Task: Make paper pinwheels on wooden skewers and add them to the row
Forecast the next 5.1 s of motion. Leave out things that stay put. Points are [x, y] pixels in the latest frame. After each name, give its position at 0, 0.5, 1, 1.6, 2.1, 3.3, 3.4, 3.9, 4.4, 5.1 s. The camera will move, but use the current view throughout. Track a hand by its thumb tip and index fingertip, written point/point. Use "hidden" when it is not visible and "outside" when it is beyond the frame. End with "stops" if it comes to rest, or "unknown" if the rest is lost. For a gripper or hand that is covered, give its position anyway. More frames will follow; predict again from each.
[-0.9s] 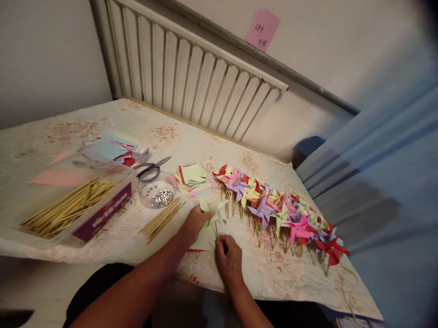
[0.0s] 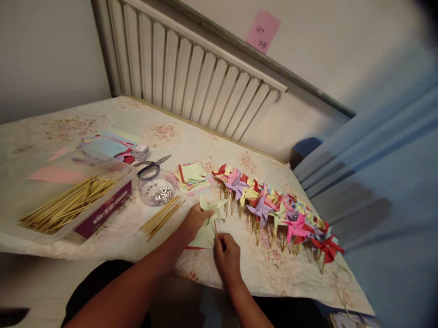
left hand: [217, 211]/[216, 205] [217, 211]/[216, 205] [214, 203]/[215, 208] [215, 215]/[213, 218] [213, 216]/[212, 221] [214, 219]/[215, 221] [213, 219]/[214, 221] [214, 218]/[214, 220] [216, 211]/[213, 218] [216, 213]/[215, 218]

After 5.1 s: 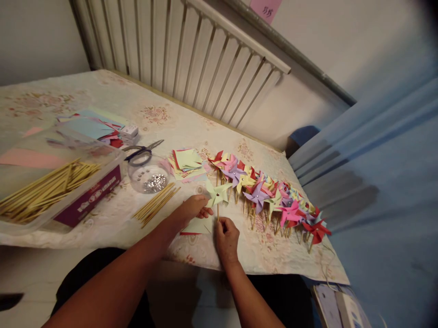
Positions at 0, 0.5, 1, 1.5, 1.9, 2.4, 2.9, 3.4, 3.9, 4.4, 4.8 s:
left hand: [212, 200]/[211, 205] [212, 199]/[211, 202] [206, 188]/[204, 190] [203, 181]/[203, 186] [203, 181]/[203, 186] [205, 183]/[204, 184] [204, 182]/[206, 182] [204, 181]/[202, 186] [204, 184]/[198, 188] [200, 185]/[197, 186] [199, 185]/[197, 186]

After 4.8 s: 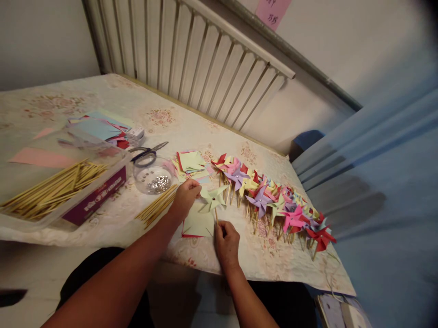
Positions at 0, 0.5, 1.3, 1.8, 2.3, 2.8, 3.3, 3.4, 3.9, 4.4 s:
left hand: [202, 187]/[200, 189] [202, 187]/[199, 189] [201, 187]/[200, 190] [196, 181]/[201, 188] [202, 190]/[200, 191] [202, 187]/[200, 191] [201, 186]/[200, 192] [200, 186]/[200, 192] [196, 181]/[200, 190] [202, 190]/[201, 191]

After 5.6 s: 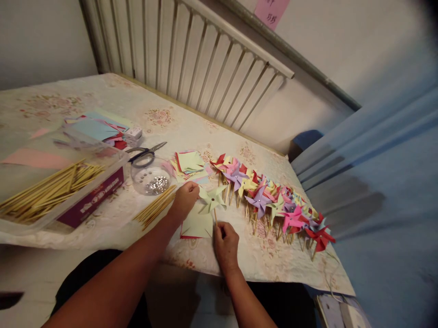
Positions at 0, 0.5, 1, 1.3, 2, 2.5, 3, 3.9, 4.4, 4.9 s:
left hand: [199, 190]/[199, 193] [198, 189]/[199, 192] [198, 189]/[199, 192] [198, 189]/[199, 192] [198, 189]/[198, 192] [199, 187]/[201, 193] [211, 203]/[209, 203] [209, 210]/[209, 209] [211, 206]/[209, 208] [210, 205]/[208, 207]

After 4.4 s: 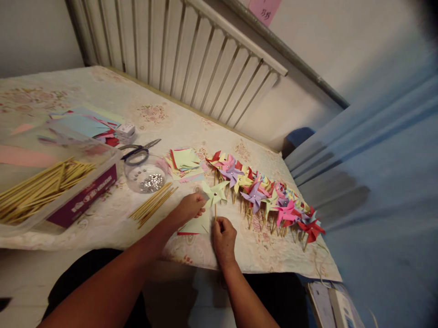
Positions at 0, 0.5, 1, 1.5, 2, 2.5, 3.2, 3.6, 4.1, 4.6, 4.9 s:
pale green paper pinwheel on a wooden skewer: [216, 193] [216, 193] [216, 193] [215, 193] [216, 194] [215, 194] [219, 187] [218, 181] [209, 179] stops
right hand: [218, 222]/[213, 224] [217, 221]/[213, 224] [218, 221]/[214, 224] [218, 221]/[214, 224] [217, 222]/[213, 224] [217, 222]/[213, 225] [217, 214]/[214, 217] [212, 207]/[211, 206] [208, 205]/[206, 204] [208, 205]/[206, 205] [219, 202]/[217, 202]

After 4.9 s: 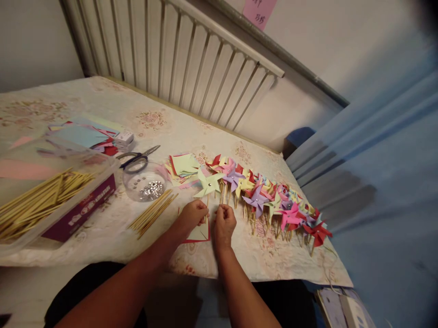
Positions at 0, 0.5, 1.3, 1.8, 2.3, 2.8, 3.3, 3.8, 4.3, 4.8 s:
pale green paper pinwheel on a wooden skewer: [209, 184] [213, 190] [214, 191] [215, 191] [211, 185] [210, 180] [207, 178] [205, 178] [205, 179] [216, 185]
left hand: [209, 210]/[206, 212] [209, 217]/[207, 217] [208, 218]/[207, 218] [209, 217]/[207, 217] [209, 212]/[206, 213] [210, 205]/[206, 208] [208, 200]/[207, 205] [208, 199]/[207, 204] [209, 200]/[205, 205] [209, 204]/[209, 199]
right hand: [221, 208]/[219, 208] [223, 207]/[220, 208] [219, 208]/[216, 214] [216, 209]/[215, 217] [218, 207]/[214, 213] [216, 208]/[212, 213] [215, 208]/[212, 213] [214, 209]/[211, 213] [205, 212]/[207, 206] [214, 217]/[212, 218]

